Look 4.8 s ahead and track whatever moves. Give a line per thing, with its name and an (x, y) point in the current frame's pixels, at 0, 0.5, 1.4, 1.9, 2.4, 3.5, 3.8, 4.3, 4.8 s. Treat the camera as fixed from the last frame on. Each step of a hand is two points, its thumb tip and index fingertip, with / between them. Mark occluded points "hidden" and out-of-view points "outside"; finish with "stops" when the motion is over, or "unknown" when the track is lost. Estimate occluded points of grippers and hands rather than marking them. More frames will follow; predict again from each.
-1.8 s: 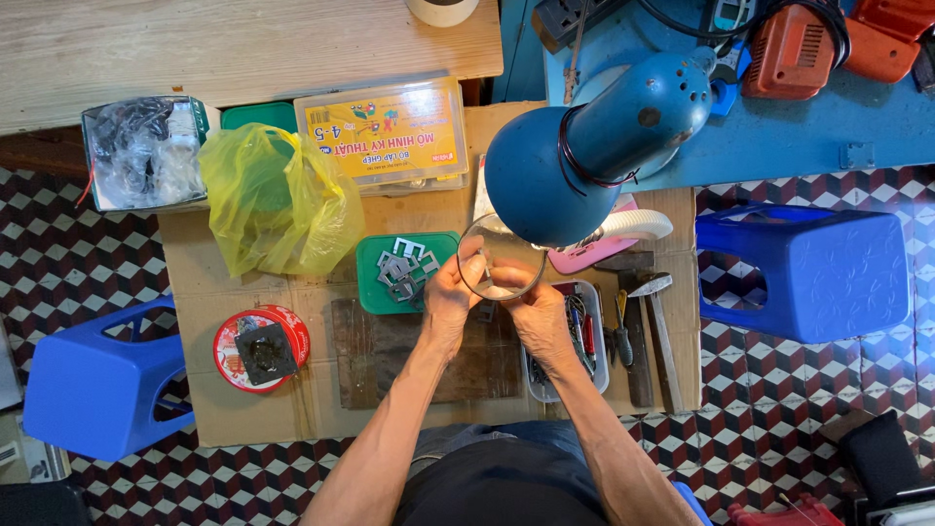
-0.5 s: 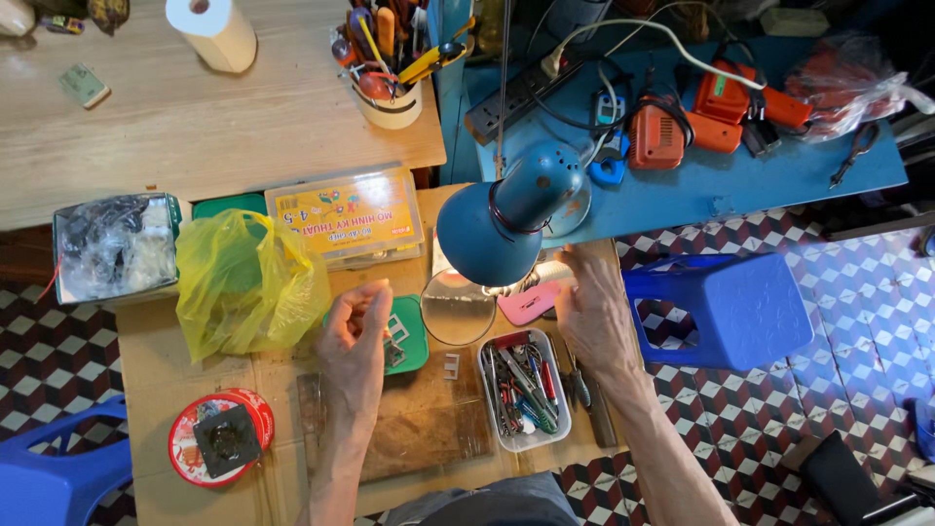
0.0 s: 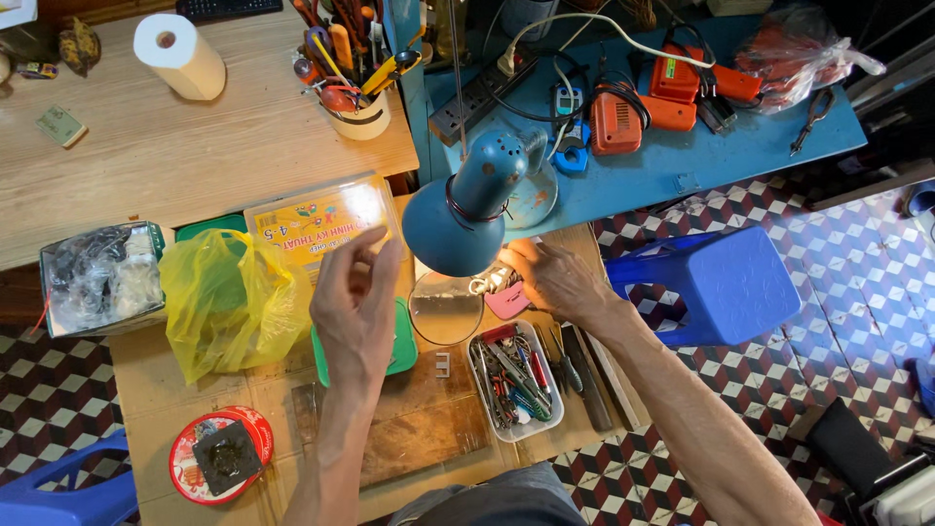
gooseneck magnifier with pink and white base: (504, 276) (540, 290) (544, 326) (182, 146) (289, 118) (322, 175) (312, 188) (320, 208) (306, 197)
left hand: (405, 253)/(389, 234) (446, 343)/(439, 330) (403, 418)/(408, 402) (314, 374)/(326, 355) (332, 347)/(339, 332) (313, 184)/(295, 180) (316, 196)/(299, 186) (314, 204)/(299, 192) (341, 260)/(335, 244)
right hand: (528, 282)/(506, 251) (558, 293)/(541, 266) (490, 364)/(509, 334) (154, 122)/(161, 94) (269, 102)/(286, 88) (283, 165)/(309, 130) (294, 205)/(294, 162) (300, 221)/(292, 172) (409, 337)/(408, 314)

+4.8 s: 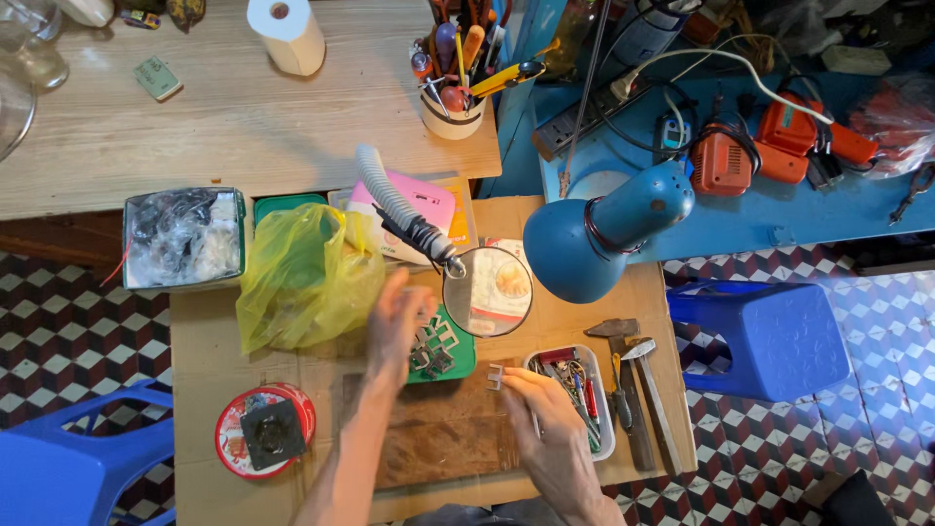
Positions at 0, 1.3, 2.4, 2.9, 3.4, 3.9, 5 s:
small transformer with metal core: hidden (478, 293) (480, 301) (478, 300) (461, 376) hidden (457, 387)
thin E-shaped metal lamination: hidden hidden hidden hidden (456, 386) (423, 437) hidden
left hand: (414, 287)/(405, 267) (472, 292)/(473, 276) (472, 293)/(476, 284) (469, 294)/(476, 284) (443, 381)/(445, 373) (423, 424)/(421, 421) (444, 372)/(450, 362)
right hand: (505, 392)/(504, 367) (481, 311)/(480, 283) (481, 317)/(484, 285) (479, 316)/(482, 288) (485, 380)/(478, 370) (473, 362)/(477, 356) (467, 401)/(473, 380)

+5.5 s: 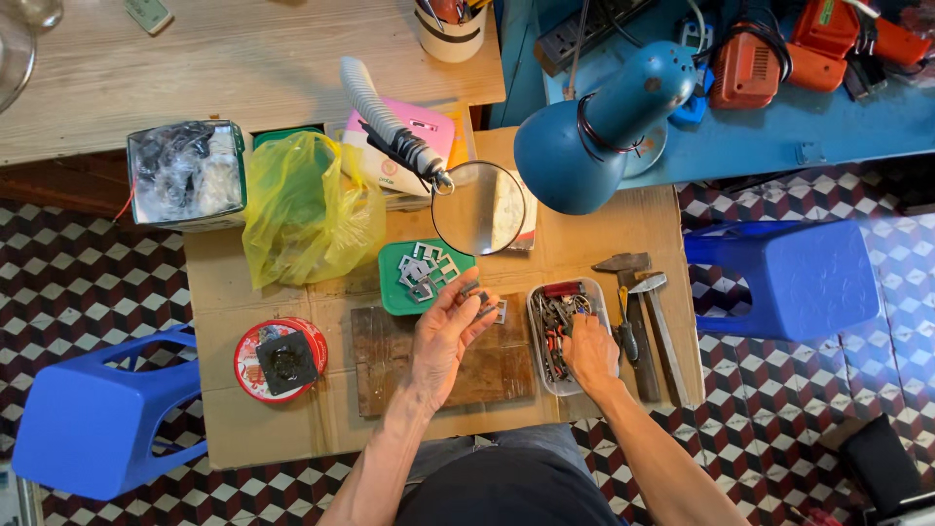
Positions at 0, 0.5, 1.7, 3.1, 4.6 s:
green and black utility knife: (567, 324) (590, 350) (550, 339) (569, 308) (567, 306)
small transformer with metal core: (476, 298) (502, 294) (503, 273) (531, 239) (531, 237)
left hand: (473, 301)/(476, 272) (487, 296)/(497, 267) (508, 283)/(510, 255) (534, 255)/(534, 226) (536, 253)/(534, 227)
right hand: (569, 337)/(578, 327) (588, 335)/(581, 309) (549, 296)/(535, 266) (568, 266)/(542, 241) (567, 263)/(544, 239)

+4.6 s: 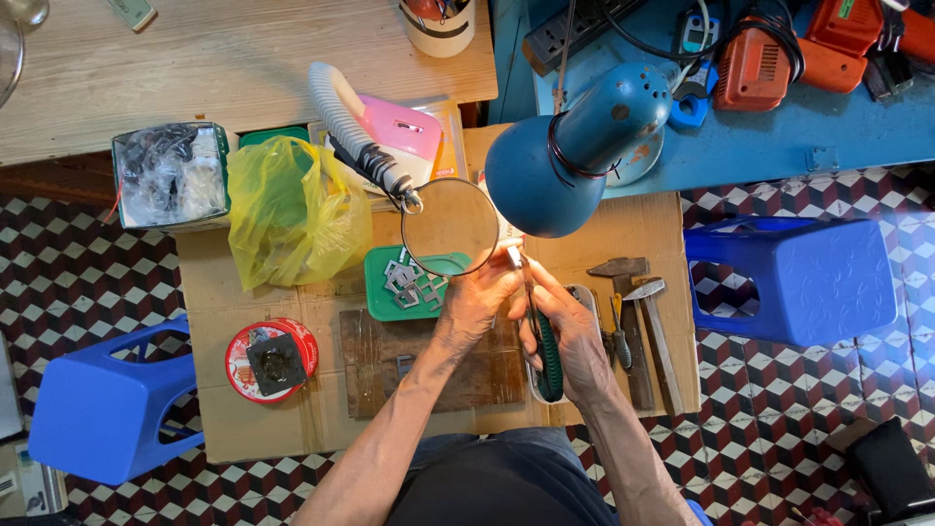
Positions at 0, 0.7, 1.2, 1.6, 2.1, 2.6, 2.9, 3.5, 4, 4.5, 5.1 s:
green and black utility knife: (544, 336) (531, 332) (531, 327) (533, 326) (535, 325) (539, 323) (541, 321) (542, 320) (540, 319) (539, 319) (527, 322)
left hand: (518, 274)/(518, 244) (477, 256)/(502, 248) (499, 268)/(514, 253) (502, 263)/(518, 249) (499, 264)/(509, 252) (504, 259)/(515, 255) (504, 259)/(514, 254) (503, 257)/(515, 258) (504, 251)/(514, 252) (503, 253)/(513, 250) (495, 258)/(506, 252)
right hand: (545, 290)/(526, 260) (532, 282)/(511, 260) (531, 277)/(505, 258) (532, 274)/(508, 250) (534, 270)/(510, 244) (537, 269)/(513, 246) (538, 268)/(514, 242) (535, 267)/(513, 241) (535, 264)/(512, 241) (535, 264)/(512, 240) (516, 274)/(516, 253)

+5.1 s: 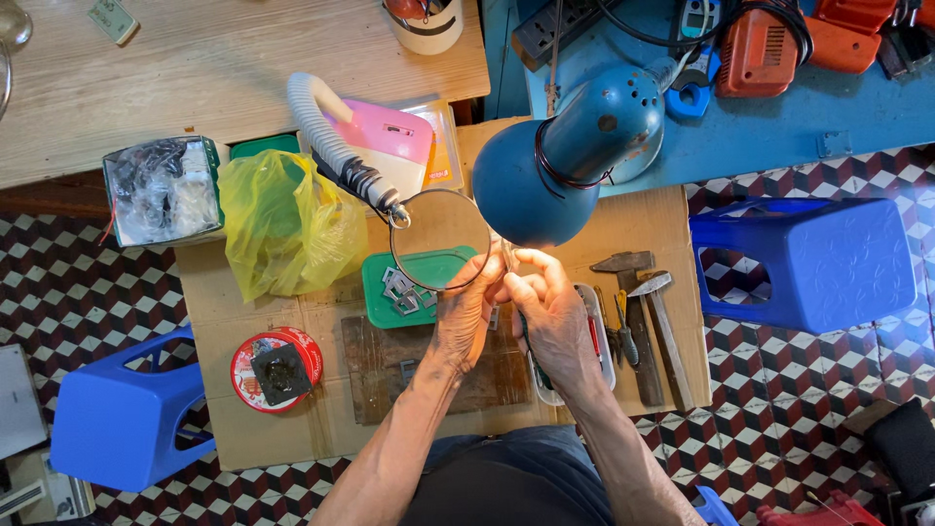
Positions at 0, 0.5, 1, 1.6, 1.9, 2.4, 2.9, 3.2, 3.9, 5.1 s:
green and black utility knife: (526, 329) (527, 331) (528, 329) (491, 327) (487, 328) (489, 327) (488, 327) (488, 328) (493, 325) (495, 325)
small transformer with metal core: (507, 257) (507, 256) (507, 255) (461, 260) (457, 255) (463, 254) (463, 253) (462, 252) (464, 252) (468, 263)
left hand: (493, 263)/(504, 256) (495, 260)/(503, 253) (495, 259)/(507, 249) (456, 270)/(456, 249) (451, 264)/(455, 245) (454, 258)/(459, 246) stops
right hand: (513, 280)/(514, 257) (515, 279)/(513, 255) (512, 274)/(508, 254) (473, 278)/(469, 256) (471, 278)/(467, 256) (473, 272)/(467, 253) (472, 270)/(466, 252) (471, 271)/(466, 252) (473, 273)/(471, 249) (489, 269)/(465, 242)

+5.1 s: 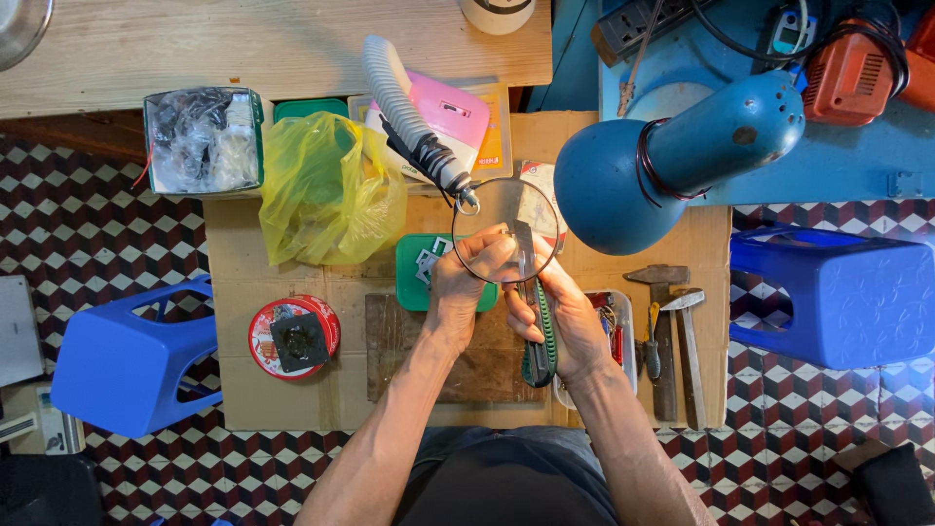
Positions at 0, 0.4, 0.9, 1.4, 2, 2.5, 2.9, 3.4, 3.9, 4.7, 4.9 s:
right hand: (541, 260)/(515, 229) (543, 261)/(517, 232) (544, 257)/(514, 239) (546, 254)/(514, 245) (546, 253)/(515, 242) (545, 252)/(513, 247) (545, 253)/(514, 241) (545, 254)/(517, 241) (546, 253)/(517, 247) stops

